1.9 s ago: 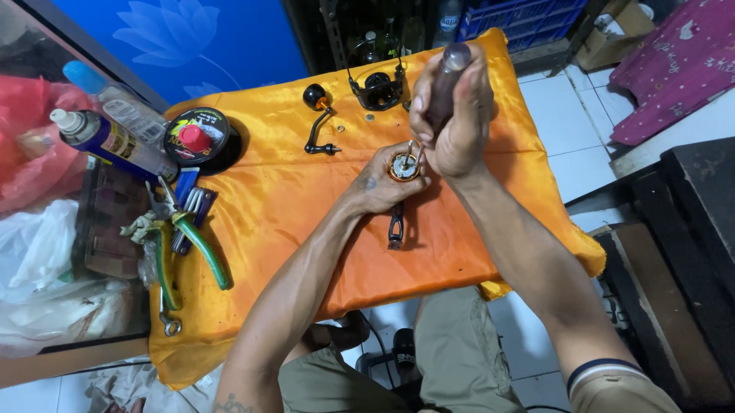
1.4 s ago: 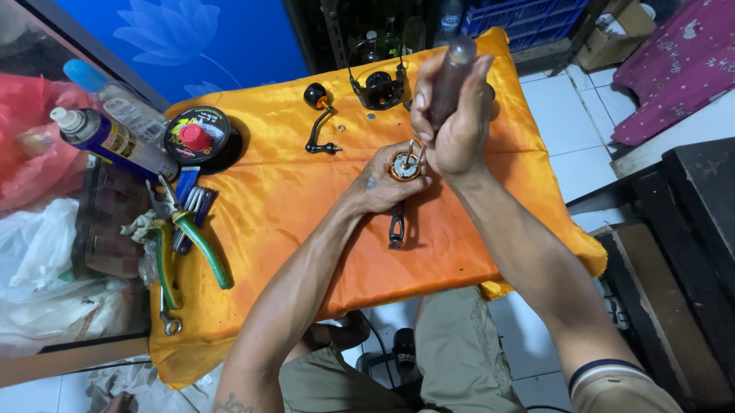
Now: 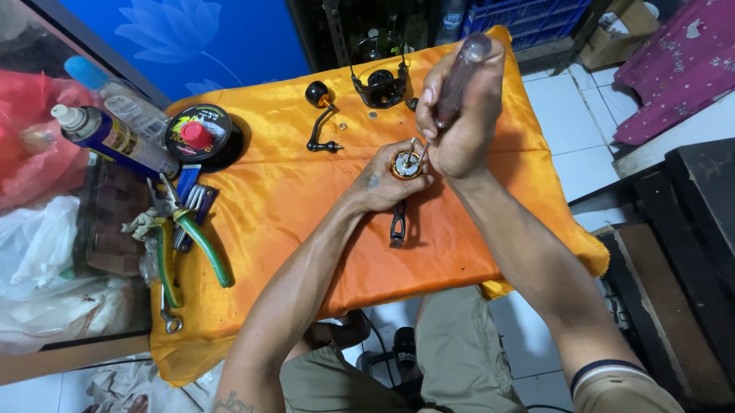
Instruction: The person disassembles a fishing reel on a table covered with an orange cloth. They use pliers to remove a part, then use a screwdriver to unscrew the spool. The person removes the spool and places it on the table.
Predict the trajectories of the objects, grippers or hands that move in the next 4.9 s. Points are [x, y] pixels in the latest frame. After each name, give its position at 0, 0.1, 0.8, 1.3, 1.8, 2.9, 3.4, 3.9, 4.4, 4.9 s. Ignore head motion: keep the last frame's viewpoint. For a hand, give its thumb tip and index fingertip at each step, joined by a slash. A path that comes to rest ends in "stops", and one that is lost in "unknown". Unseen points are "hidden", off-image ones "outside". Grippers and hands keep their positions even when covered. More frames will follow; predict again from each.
screwdriver with dark translucent handle: [452, 94] [449, 96] [454, 93] [456, 97] [469, 96] [460, 104] [437, 107] [423, 111] [427, 109] [429, 126]
right hand: [483, 78]/[455, 61] [492, 64]/[430, 68] [479, 81]/[455, 64] [485, 82]/[459, 65] [522, 68]/[465, 56] [498, 87]/[476, 49] [456, 84]/[449, 58] [443, 80]/[421, 76] [451, 87]/[422, 80] [463, 82]/[398, 107]

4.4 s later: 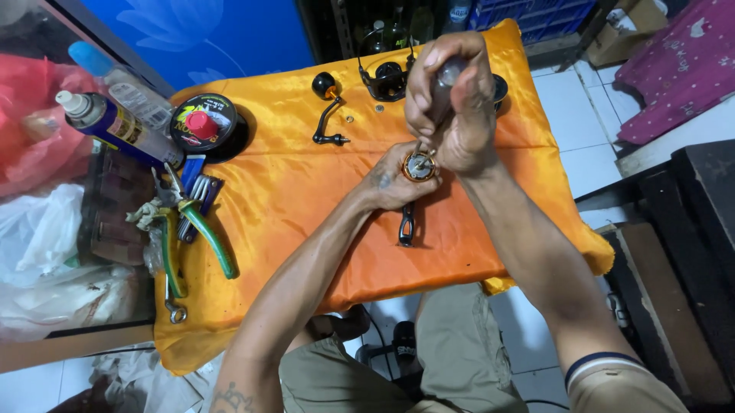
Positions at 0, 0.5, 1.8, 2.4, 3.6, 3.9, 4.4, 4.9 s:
screwdriver with dark translucent handle: [440, 100] [441, 117] [453, 103] [454, 104] stops
right hand: [467, 77]/[436, 70] [477, 72]/[410, 97] [493, 72]/[428, 89] [487, 83]/[444, 81] [476, 93]/[447, 79] [471, 105]/[450, 85] [500, 73]/[422, 96] [486, 96]/[457, 78]

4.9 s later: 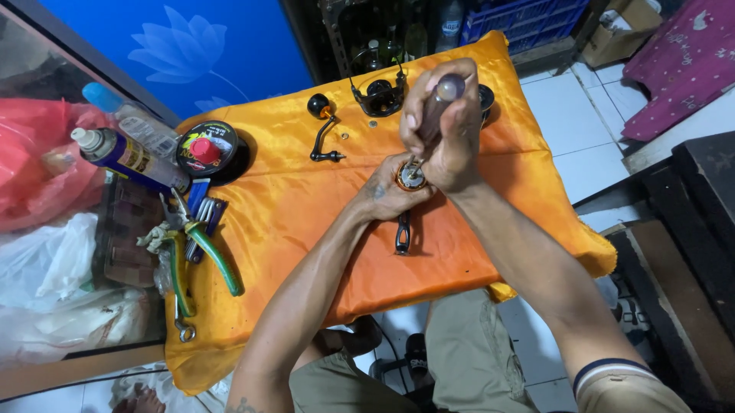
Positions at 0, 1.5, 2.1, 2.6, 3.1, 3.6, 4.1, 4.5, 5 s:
screwdriver with dark translucent handle: [433, 117] [449, 123] [468, 116] [465, 118] [435, 158] [442, 167] [457, 172] [416, 159] [458, 118]
black and orange fishing reel body: [410, 185] [413, 185] [413, 185] [402, 177] [402, 184] [413, 202] [405, 216] [340, 156] [374, 163]
left hand: [433, 192]/[424, 185] [437, 189]/[437, 162] [437, 189]/[421, 171] [430, 183]/[424, 155] [430, 188]/[431, 158] [440, 231]/[449, 200] [425, 238]/[432, 225] [356, 146]/[360, 134] [400, 164]/[393, 157]
right hand: [456, 107]/[432, 92] [498, 91]/[435, 97] [525, 88]/[462, 83] [419, 127]/[428, 119] [418, 171]/[427, 164] [420, 183]/[425, 186] [419, 195]/[421, 188] [406, 176]/[410, 169] [465, 70]/[437, 57]

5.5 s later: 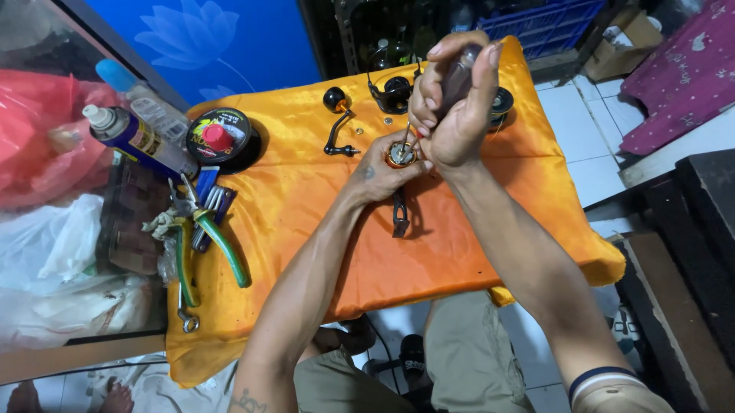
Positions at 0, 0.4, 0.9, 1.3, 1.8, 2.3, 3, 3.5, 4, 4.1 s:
screwdriver with dark translucent handle: [450, 92] [459, 95] [458, 95] [460, 94] [465, 98] [463, 101] [441, 92] [512, 127] hidden hidden
right hand: [494, 49]/[437, 59] [502, 61]/[445, 66] [503, 63]/[443, 70] [503, 61]/[447, 67] [512, 70]/[452, 71] [509, 71]/[450, 73] [463, 45]/[425, 93] [502, 85]/[457, 112] [390, 112]/[364, 129] [406, 111]/[380, 125]

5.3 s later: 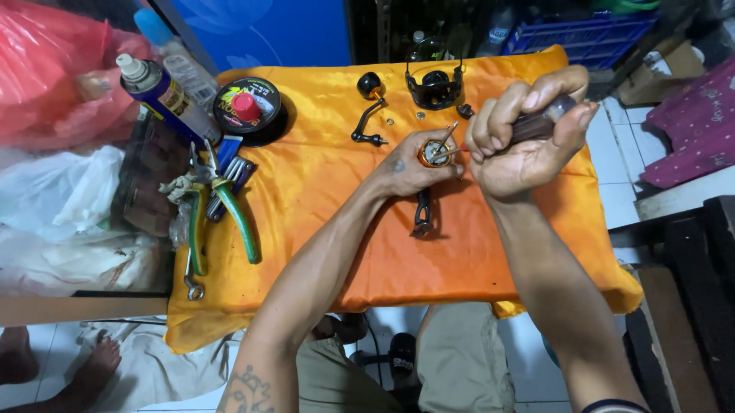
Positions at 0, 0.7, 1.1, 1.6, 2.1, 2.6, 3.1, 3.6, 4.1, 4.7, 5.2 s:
screwdriver with dark translucent handle: [519, 130] [502, 106] [504, 107] [494, 107] [497, 106] [507, 112] [493, 103] [503, 108] [511, 118] [508, 116] [518, 122]
right hand: [589, 107]/[534, 105] [554, 78]/[489, 88] [557, 80]/[489, 74] [525, 90]/[512, 70] [545, 86]/[478, 73] [564, 110]/[510, 68] [529, 86]/[489, 74] [553, 82]/[479, 81] [555, 111]/[525, 86] [554, 85]/[493, 87] [572, 121]/[528, 87]

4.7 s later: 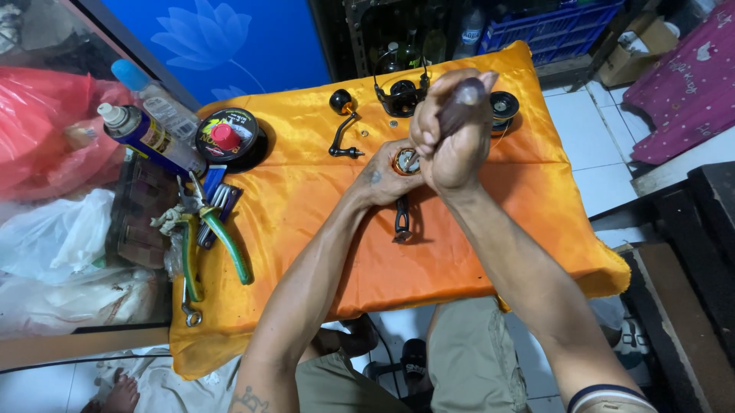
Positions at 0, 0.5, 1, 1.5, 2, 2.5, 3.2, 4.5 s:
screwdriver with dark translucent handle: [452, 117] [458, 121] [466, 112] [462, 120] [468, 122] [485, 129] [423, 165] [460, 155]
right hand: [487, 83]/[435, 92] [503, 115]/[464, 88] [516, 93]/[447, 91] [503, 111]/[477, 93] [521, 91]/[454, 110] [555, 111]/[499, 97] [406, 175]/[417, 168] [431, 160]/[440, 153]

